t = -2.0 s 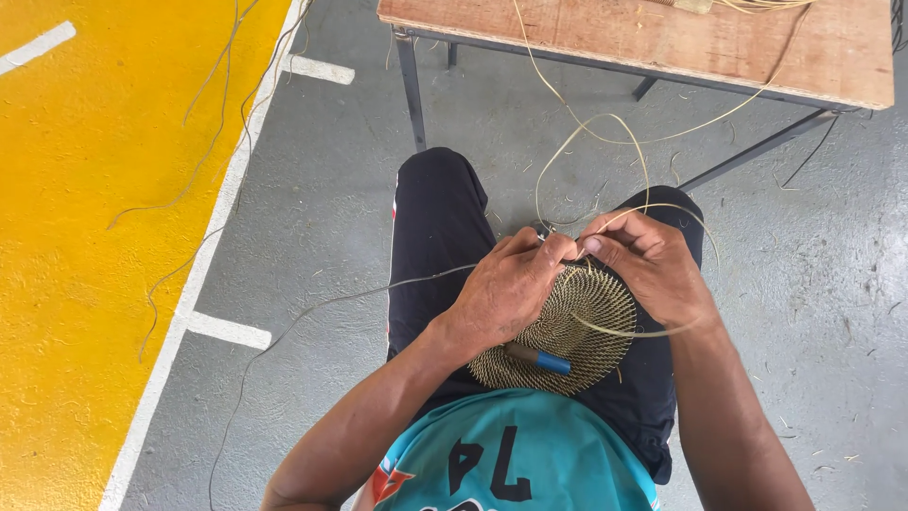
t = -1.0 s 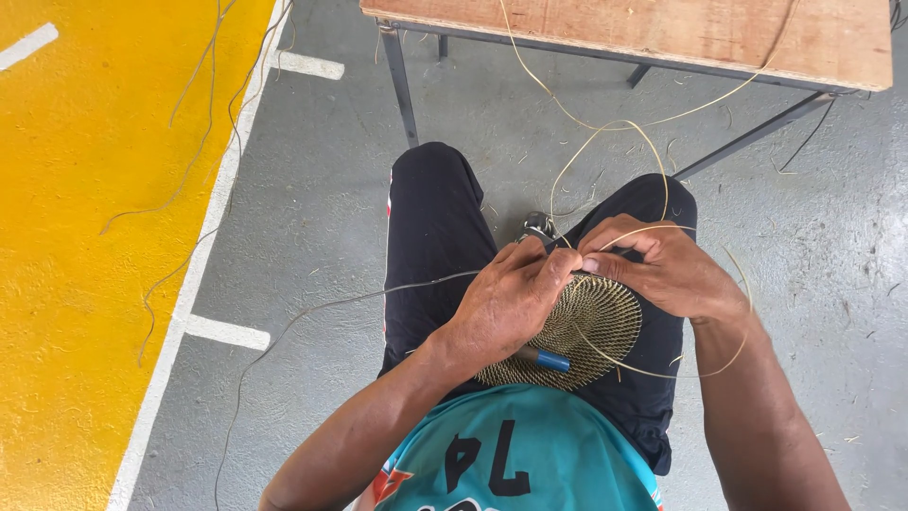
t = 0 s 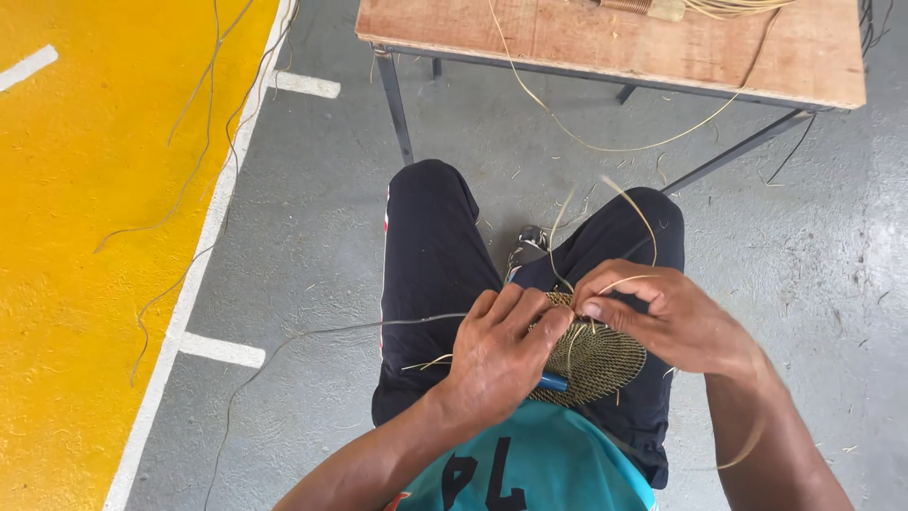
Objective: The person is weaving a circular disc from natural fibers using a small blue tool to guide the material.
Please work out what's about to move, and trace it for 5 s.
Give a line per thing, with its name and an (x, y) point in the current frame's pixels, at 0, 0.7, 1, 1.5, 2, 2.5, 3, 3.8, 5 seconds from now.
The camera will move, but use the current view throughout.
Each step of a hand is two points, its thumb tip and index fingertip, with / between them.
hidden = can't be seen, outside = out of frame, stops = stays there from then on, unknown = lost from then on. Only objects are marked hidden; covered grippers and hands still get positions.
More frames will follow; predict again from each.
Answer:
round woven fiber disc: (570, 349) (569, 349) (566, 346) (555, 349) (533, 349) stops
wooden-handled knife: (636, 6) (636, 6) (636, 6) (636, 6) (636, 6) (607, 19) (629, 33) (639, 261) (640, 280)
long pale fiber strand: (645, 278) (695, 298) (694, 302) (676, 281) (542, 216) (542, 189) (540, 192) (561, 205) (570, 194)
left hand: (550, 332)/(563, 315) (552, 326)/(560, 311) (552, 322)/(555, 310) (552, 302)/(545, 292) (541, 235)/(524, 236) (518, 204)/(523, 228) (519, 213)/(529, 237) (585, 254)/(588, 295) (577, 252)/(573, 285)
right hand: (585, 310)/(578, 308) (595, 308)/(586, 300) (588, 309)/(580, 299) (575, 290)/(568, 286) (561, 219)/(576, 197) (621, 48)/(625, 18) (631, 51)/(628, 31) (624, 258)/(622, 232) (610, 260)/(601, 228)

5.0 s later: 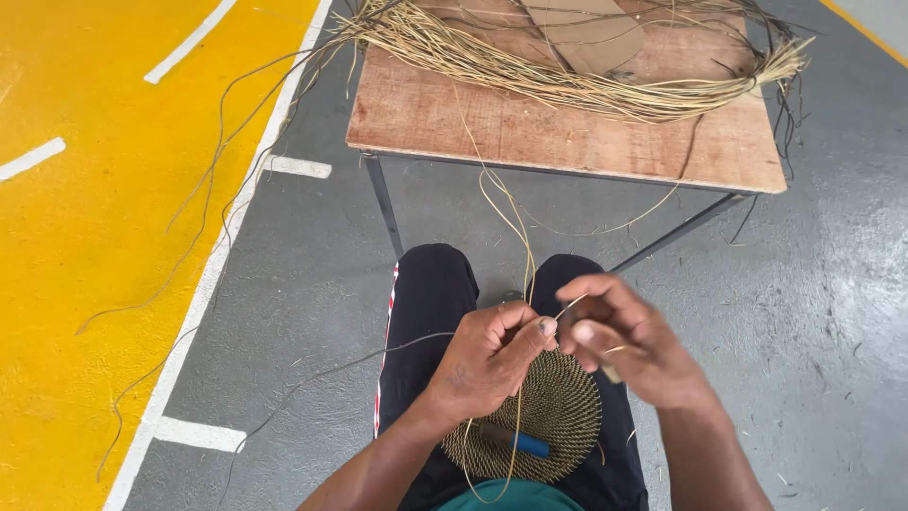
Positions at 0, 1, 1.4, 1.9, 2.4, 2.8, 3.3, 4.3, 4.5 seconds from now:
round woven fiber disc: (521, 416) (521, 416) (521, 416) (512, 401) (523, 386) stops
blue-handled awl: (516, 441) (516, 441) (516, 441) (516, 441) (531, 413) (542, 391) (527, 394) (522, 403) (531, 394)
wooden-handled knife: (596, 355) (569, 313) (571, 168) (541, 128) (588, 130) stops
long pale fiber strand: (529, 284) (527, 285) (509, 273) (525, 254) stops
left hand: (547, 321)/(546, 351) (529, 327)/(514, 339) (368, 247)/(400, 248) (472, 324)/(460, 312) (510, 328)/(502, 311) (498, 326)/(488, 310) (503, 331)/(493, 317) (503, 339)/(494, 326) (504, 338)/(494, 327)
right hand: (579, 325)/(568, 295) (569, 313)/(559, 295) (566, 167)/(570, 162) (566, 144)/(565, 110) (517, 444)/(514, 402) (534, 406)/(528, 383) (523, 372)/(510, 377) (510, 383)/(512, 383) (525, 373)/(517, 377)

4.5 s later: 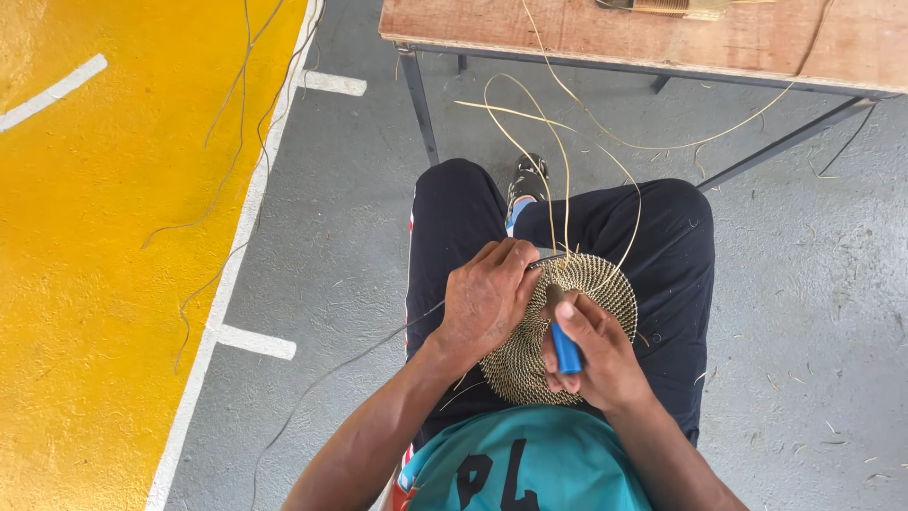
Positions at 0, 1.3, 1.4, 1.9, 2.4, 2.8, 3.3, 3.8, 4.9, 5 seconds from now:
blue-handled awl: (562, 332) (549, 341) (547, 337) (547, 344) (546, 349) (554, 338) (545, 345) (546, 350) (553, 342) (549, 321)
left hand: (538, 273)/(528, 260) (532, 271)/(518, 260) (532, 272)/(518, 261) (532, 276)/(513, 262) (529, 275)/(503, 270) (523, 277)/(508, 265) (518, 280)/(500, 273) (518, 280)/(500, 278) (519, 282)/(500, 272) (520, 270)/(499, 258)
right hand: (558, 311)/(550, 315) (536, 321)/(542, 325) (534, 320)/(540, 321) (533, 326)/(539, 327) (534, 330)/(537, 327) (550, 314)/(537, 319) (531, 331)/(533, 328) (535, 333)/(536, 328) (551, 316)/(538, 330) (545, 332)/(550, 318)

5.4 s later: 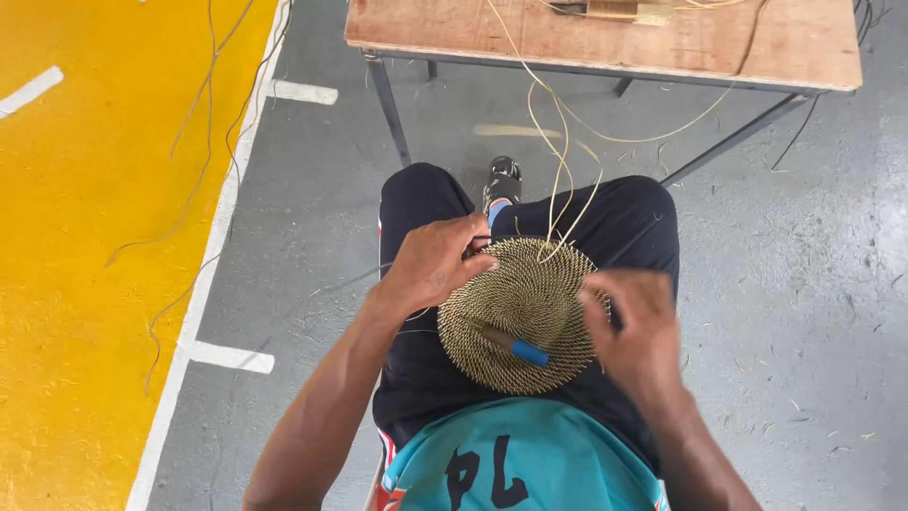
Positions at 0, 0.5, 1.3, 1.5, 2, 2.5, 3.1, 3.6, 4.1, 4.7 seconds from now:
round woven fiber disc: (521, 315) (536, 328) (531, 323) (529, 322) (530, 323) (536, 322) stops
long pale fiber strand: (565, 149) (565, 149) (674, 171) (682, 256) (635, 192) (612, 205) (619, 220) (618, 210) (632, 195) (638, 200)
left hand: (497, 264)/(480, 241) (540, 274)/(516, 263) (544, 251)/(535, 249) (541, 248)/(530, 247) (541, 251)/(528, 247) (545, 260)/(532, 255) (534, 264)/(543, 248) (540, 262)/(531, 252) stops
right hand: (571, 302)/(575, 284) (574, 282)/(582, 270) (559, 295)/(579, 278) (555, 305)/(559, 292) (852, 344)/(800, 316) (626, 192)/(621, 188) (573, 237)/(566, 227) (572, 226)/(568, 225) (560, 239)/(554, 239) (560, 242)/(550, 245)

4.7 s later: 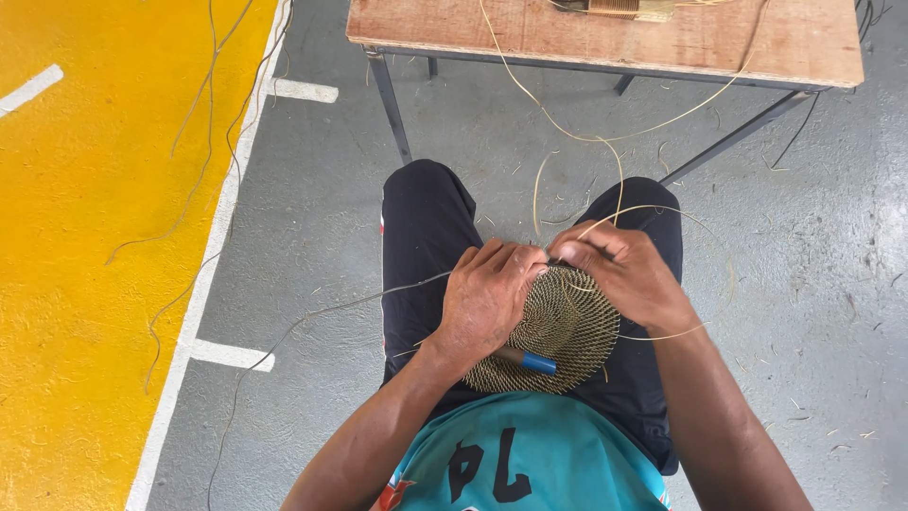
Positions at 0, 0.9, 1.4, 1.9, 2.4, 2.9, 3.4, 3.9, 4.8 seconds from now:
long pale fiber strand: (638, 207) (591, 316) (636, 340) (594, 322) (675, 436) (542, 368) (600, 152) (581, 157) (588, 216)
left hand: (544, 270)/(537, 261) (544, 253)/(535, 252) (544, 250)/(540, 246) (543, 254)/(539, 250) (543, 261)/(540, 256) (550, 262)/(539, 261) (540, 267)/(560, 247) (539, 262)/(563, 239) (543, 267)/(554, 244)
right hand: (562, 249)/(552, 252) (548, 388)/(535, 383) (525, 445)/(521, 436) (538, 331)/(526, 321) (546, 303)/(551, 279) (546, 329)/(541, 316) (578, 175)/(568, 174) (560, 271)/(559, 256) (572, 231)/(567, 227)

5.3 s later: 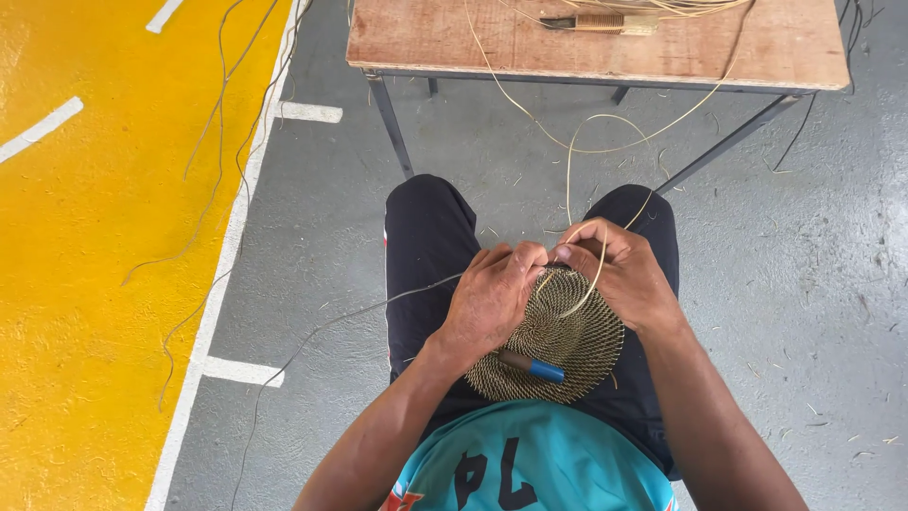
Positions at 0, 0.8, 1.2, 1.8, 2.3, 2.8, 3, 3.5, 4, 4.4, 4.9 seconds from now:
long pale fiber strand: (599, 241) (550, 278) (563, 220) (548, 341) (529, 351) (518, 438) (516, 415) (494, 412) (611, 417) stops
left hand: (540, 270)/(538, 262) (536, 266)/(539, 254) (535, 267)/(538, 257) (537, 264)/(539, 256) (539, 265)/(540, 256) (533, 269)/(536, 260) (534, 269)/(538, 260) (541, 270)/(530, 266) (547, 277)/(540, 268) (536, 290)/(515, 276) (540, 293)/(501, 292)
right hand: (563, 248)/(559, 249) (545, 379)/(528, 369) (530, 327)/(529, 314) (519, 452)/(507, 442) (531, 470)/(515, 459) (531, 306)/(533, 291) (542, 292)/(545, 279) (536, 362)/(534, 350) (573, 291)/(580, 267) (579, 296)/(582, 286) (577, 299)/(580, 288)

